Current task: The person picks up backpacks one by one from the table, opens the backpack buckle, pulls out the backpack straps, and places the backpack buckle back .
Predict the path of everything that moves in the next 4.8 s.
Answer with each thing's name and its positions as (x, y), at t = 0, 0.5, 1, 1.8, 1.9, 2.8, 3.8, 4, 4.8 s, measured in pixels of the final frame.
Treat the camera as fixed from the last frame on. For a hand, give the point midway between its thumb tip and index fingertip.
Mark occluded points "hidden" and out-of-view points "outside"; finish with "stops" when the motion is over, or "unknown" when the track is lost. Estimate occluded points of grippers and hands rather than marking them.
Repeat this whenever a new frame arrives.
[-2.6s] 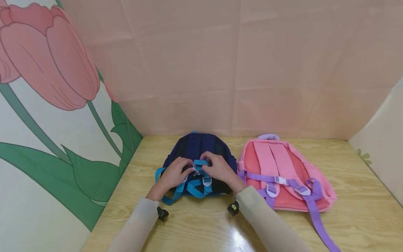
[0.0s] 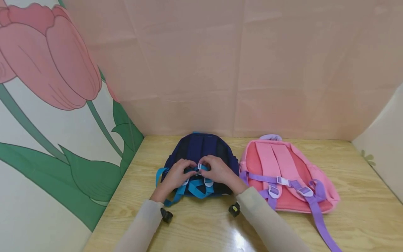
right hand: (207, 169) (211, 169) (213, 168) (216, 168) (216, 169) (220, 168) (225, 169) (227, 170) (232, 173)

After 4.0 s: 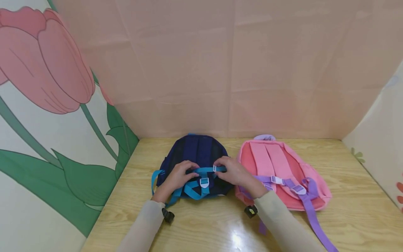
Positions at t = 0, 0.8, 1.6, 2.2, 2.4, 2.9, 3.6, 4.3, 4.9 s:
left hand: (206, 172) (207, 172) (209, 171) (222, 167) (230, 167) (246, 170) (270, 176) (280, 183) (279, 184)
right hand: (222, 170) (227, 173) (229, 173) (246, 167) (254, 168) (269, 171) (283, 178) (286, 182) (288, 181)

